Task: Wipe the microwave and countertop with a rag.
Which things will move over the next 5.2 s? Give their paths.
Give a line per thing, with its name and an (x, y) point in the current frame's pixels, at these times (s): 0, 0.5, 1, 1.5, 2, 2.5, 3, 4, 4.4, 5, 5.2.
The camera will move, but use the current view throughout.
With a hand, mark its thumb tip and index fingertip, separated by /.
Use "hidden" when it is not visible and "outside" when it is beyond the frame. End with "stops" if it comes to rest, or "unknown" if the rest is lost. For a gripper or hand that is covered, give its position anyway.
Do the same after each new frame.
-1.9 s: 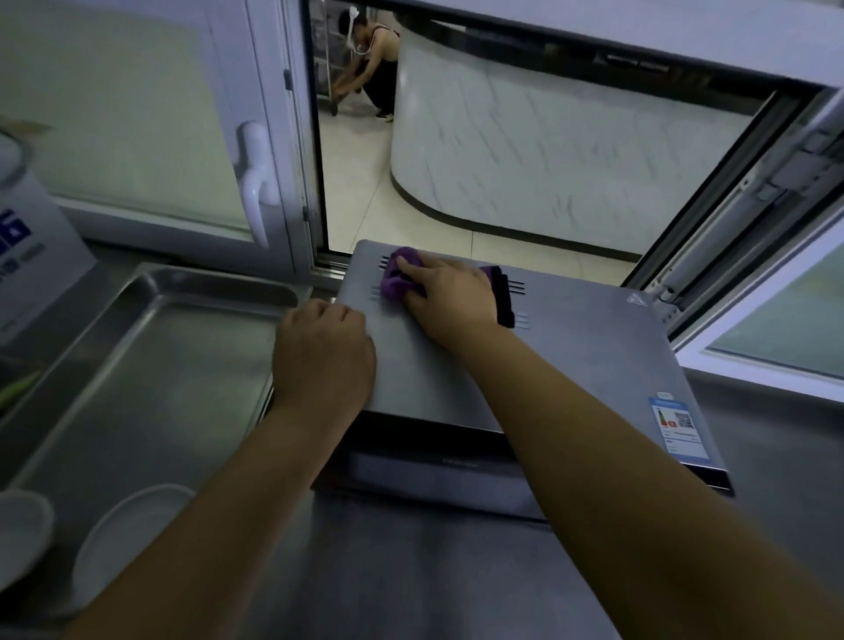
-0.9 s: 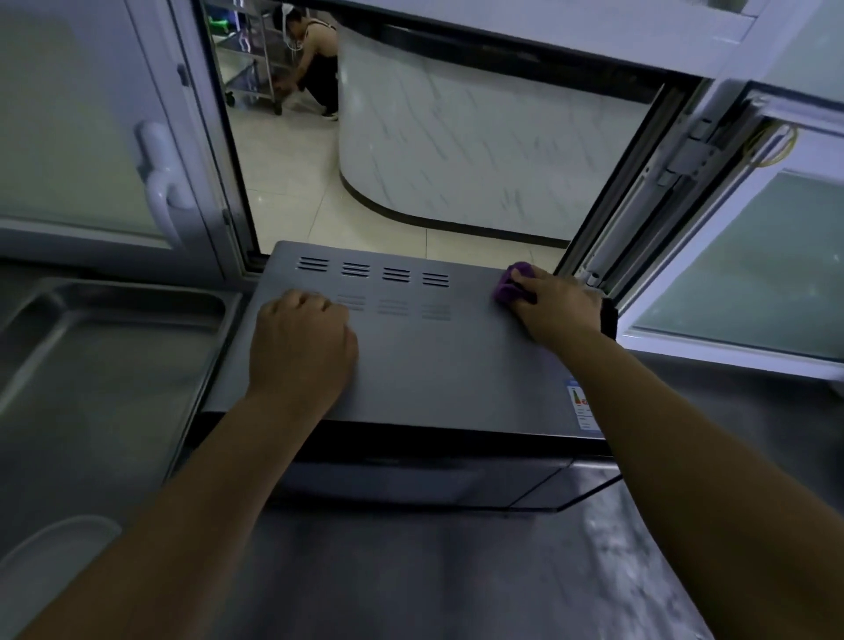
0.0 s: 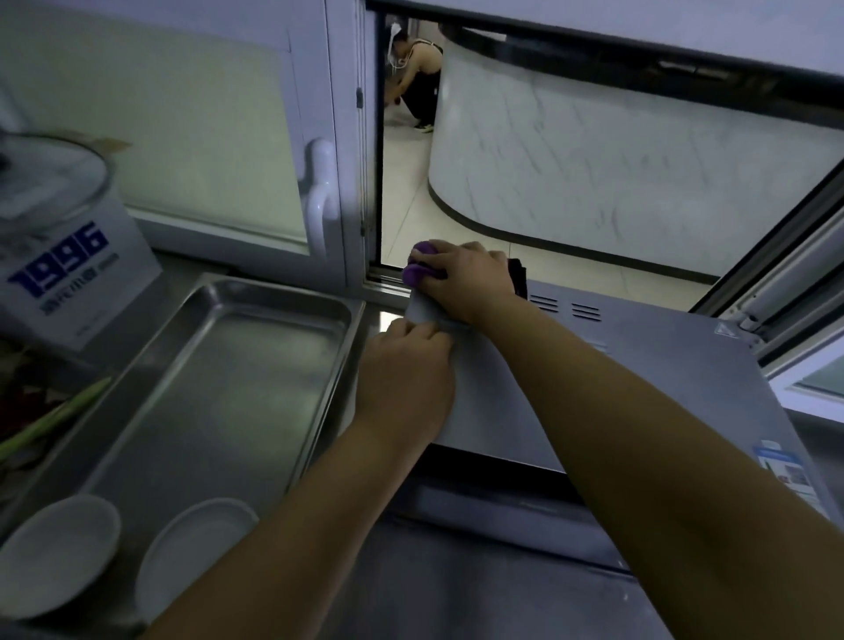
purple rag with black trim: (425, 267) (606, 299) (731, 327) (806, 408) outside (822, 461) (749, 355) (786, 460) (729, 385) (748, 448) (784, 505)
left hand: (437, 351)/(443, 349) (563, 369)/(557, 364) (774, 433)/(744, 413) (768, 433)/(748, 414) (783, 438)/(749, 425) (791, 428)/(766, 418) (795, 431)/(768, 418) (783, 430)/(764, 416) (793, 432)/(765, 416) stops
right hand: (418, 273)/(410, 253) (604, 308)/(595, 282) (727, 332)/(720, 307) (808, 427)/(797, 385) outside (830, 467)/(805, 433) (767, 349)/(738, 336) (794, 476)/(777, 441) (743, 385)/(717, 369) (753, 464)/(741, 433) (777, 523)/(789, 484)

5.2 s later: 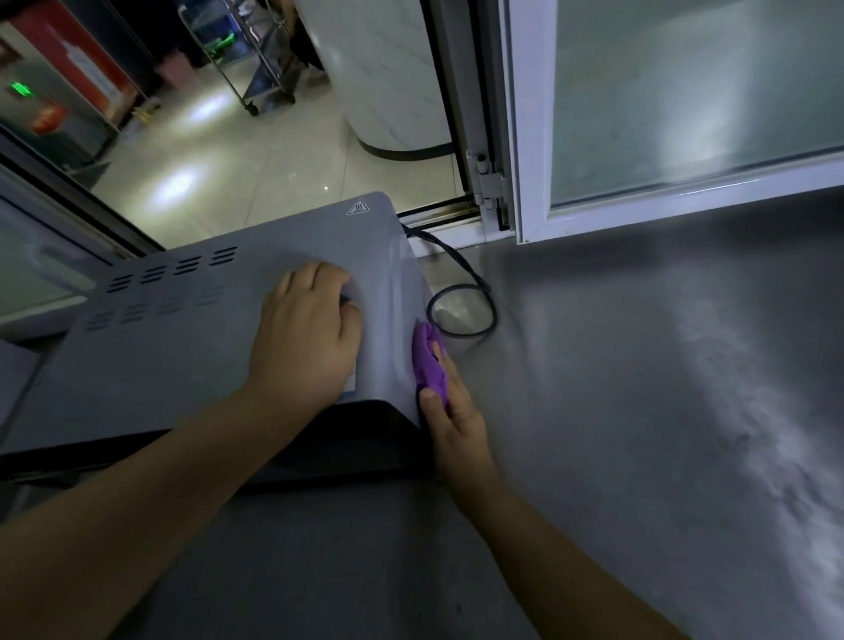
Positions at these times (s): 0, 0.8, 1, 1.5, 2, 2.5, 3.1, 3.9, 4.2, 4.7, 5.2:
purple rag with black trim: (429, 366) (429, 283) (429, 287) (441, 390) (440, 327) (419, 258) (419, 272) (400, 310) (437, 343) (405, 347) (442, 388)
left hand: (340, 303)/(342, 292) (361, 305)/(370, 278) (360, 304)/(369, 278) (361, 304)/(370, 279) (359, 303)/(370, 279) (359, 301)/(371, 278) (360, 304)/(371, 281) (347, 302)/(358, 281) stops
right hand: (421, 387)/(433, 341) (427, 275)/(424, 271) (427, 284)/(427, 277) (434, 408)/(439, 381) (437, 326)/(435, 336) (415, 255)/(409, 250) (417, 282)/(413, 265) (399, 336)/(405, 293) (429, 356)/(434, 330) (404, 374)/(413, 329) (434, 404)/(435, 378)

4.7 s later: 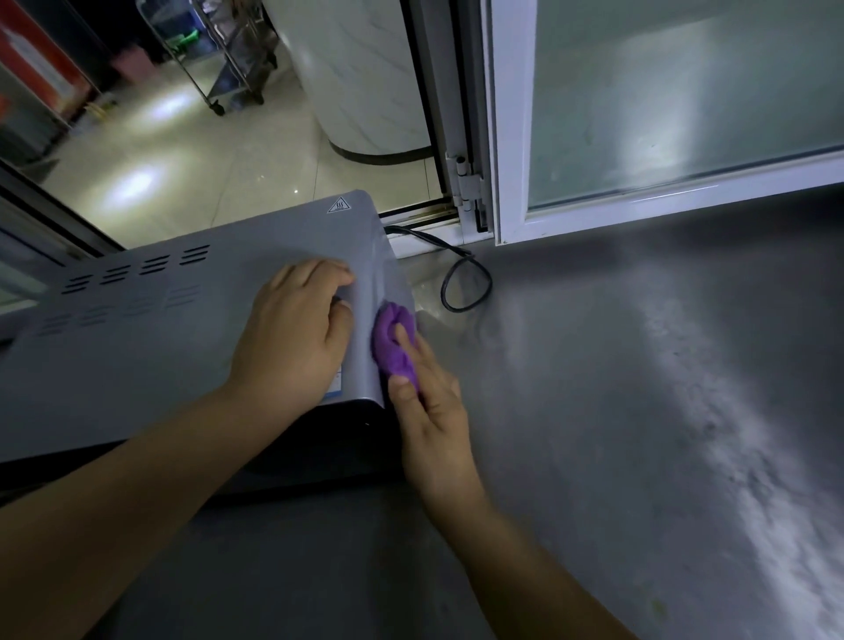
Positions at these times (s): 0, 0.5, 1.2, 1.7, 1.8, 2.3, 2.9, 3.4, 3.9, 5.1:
purple rag with black trim: (393, 344) (426, 387) (390, 407) (429, 426) (429, 426) (391, 420) outside outside outside (57, 442)
left hand: (331, 302)/(346, 282) (333, 299)/(347, 282) (330, 299)/(344, 279) (326, 296)/(342, 276) (327, 296)/(343, 275) (288, 305)/(318, 283) outside outside outside (50, 458)/(61, 425)
right hand: (392, 372)/(400, 327) (419, 404)/(419, 378) (389, 440)/(396, 379) (428, 437)/(418, 424) (423, 429)/(417, 427) (382, 431)/(378, 394) outside outside outside outside

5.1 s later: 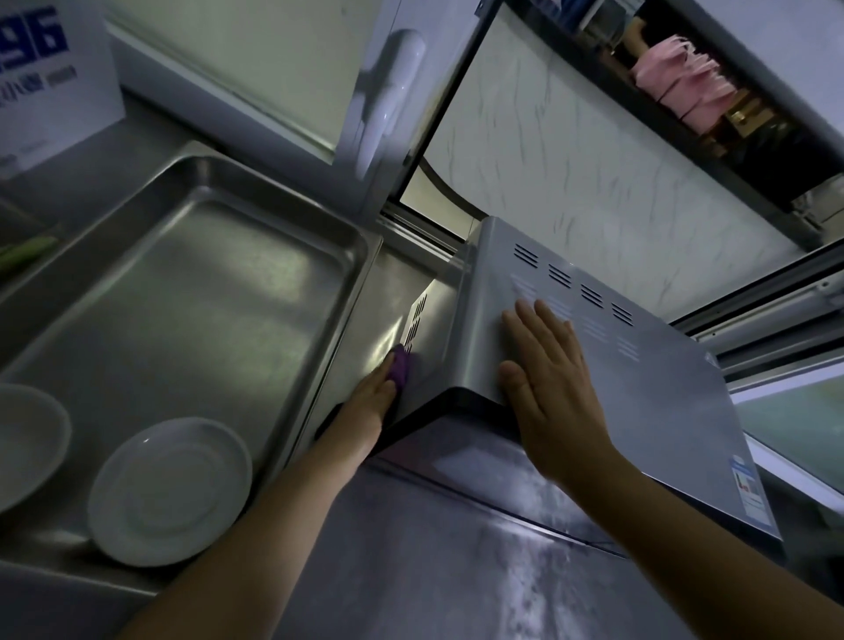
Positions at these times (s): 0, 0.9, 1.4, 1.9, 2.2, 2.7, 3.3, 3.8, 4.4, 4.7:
purple rag with black trim: (398, 368) (410, 352) (446, 329) (416, 324) (453, 300) (425, 302) (475, 268) (428, 296) (471, 247) (444, 342)
left hand: (393, 383)/(399, 350) (408, 367)/(412, 326) (450, 334)/(463, 286) (413, 329)/(418, 302) (452, 298)/(461, 260) (421, 305)/(432, 287) (473, 263)/(477, 227) (426, 296)/(429, 283) (468, 243)/(477, 219) (447, 355)/(464, 309)
right hand: (503, 359)/(507, 308) (502, 357)/(503, 307) (500, 358)/(504, 306) (501, 351)/(507, 302) (502, 353)/(504, 304) (500, 353)/(498, 305) (503, 354)/(490, 306) (509, 281)/(497, 266) stops

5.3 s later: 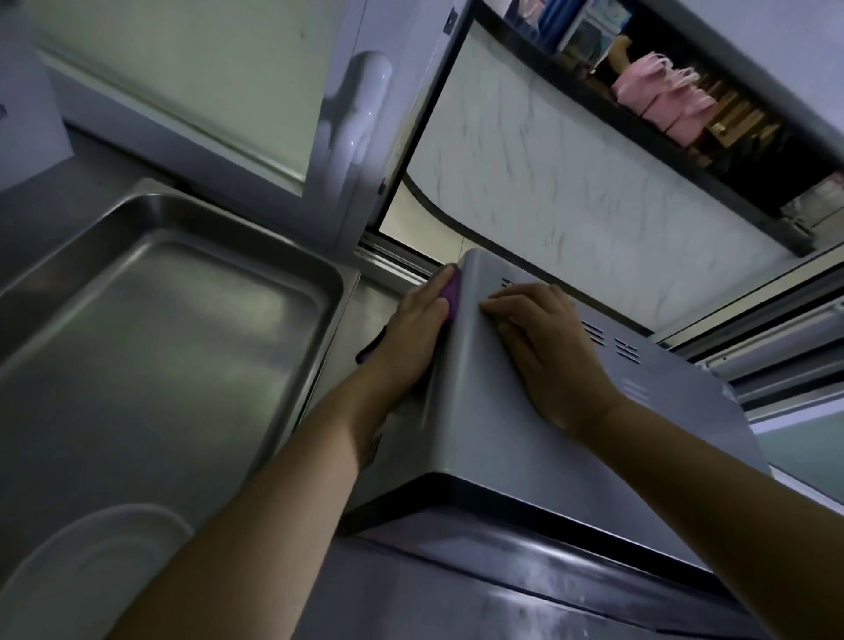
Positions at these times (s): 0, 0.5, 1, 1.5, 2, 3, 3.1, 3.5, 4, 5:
purple rag with black trim: (448, 298) (416, 366) (407, 383) (412, 334) (360, 476) (382, 411) (371, 443) (366, 527) (498, 596) outside
left hand: (443, 296)/(448, 262) (412, 366)/(423, 331) (399, 386)/(406, 344) (411, 321)/(415, 307) (357, 483)/(371, 429) (377, 403)/(385, 383) (365, 434)/(380, 409) (362, 537)/(333, 477) (550, 614)/(478, 565) outside
right hand: (501, 322)/(484, 308) (501, 323)/(486, 310) (501, 324)/(484, 309) (502, 322)/(485, 307) (500, 325)/(487, 309) (500, 323)/(489, 309) (500, 322)/(489, 308) (530, 347)/(515, 311) (696, 535)/(679, 517) outside

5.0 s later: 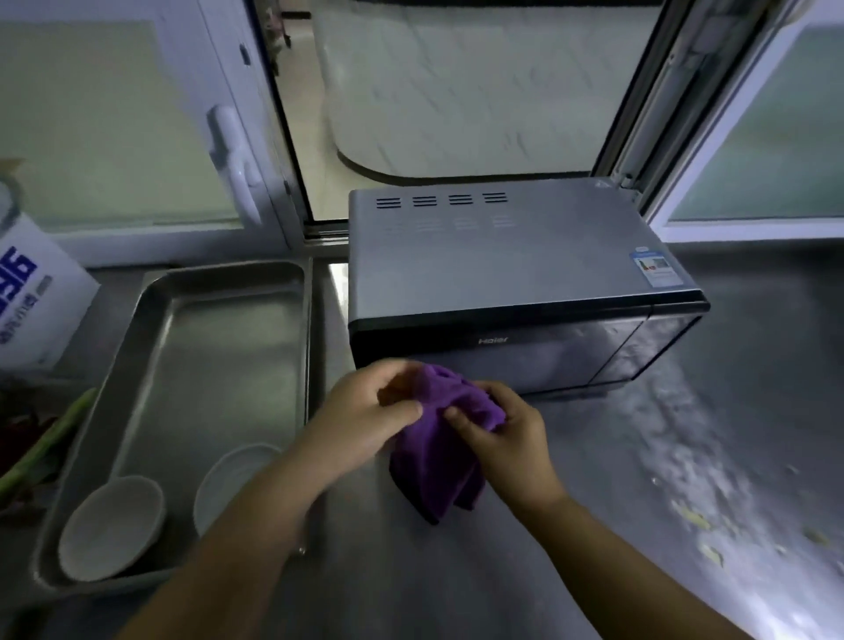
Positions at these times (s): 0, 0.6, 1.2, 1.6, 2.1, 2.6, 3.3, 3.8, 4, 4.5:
purple rag with black trim: (442, 435) (375, 352) (525, 337) (640, 329) (375, 381) (598, 352) (592, 335) (666, 345) (525, 373) (600, 361)
left hand: (422, 407)/(437, 377) (371, 292)/(403, 296) (454, 303)/(470, 290) (454, 304)/(470, 291) (454, 304)/(468, 292) (464, 337)/(488, 306) (482, 330)/(494, 306) (474, 330)/(492, 305) (469, 333)/(490, 306) (477, 335)/(491, 306)
right hand: (444, 413)/(452, 393) (368, 367)/(374, 342) (516, 343)/(533, 328) (625, 334)/(643, 326) (365, 380)/(380, 371) (584, 367)/(598, 350) (580, 340)/(596, 334) (644, 357)/(669, 344) (506, 388)/(525, 368) (585, 378)/(600, 364)

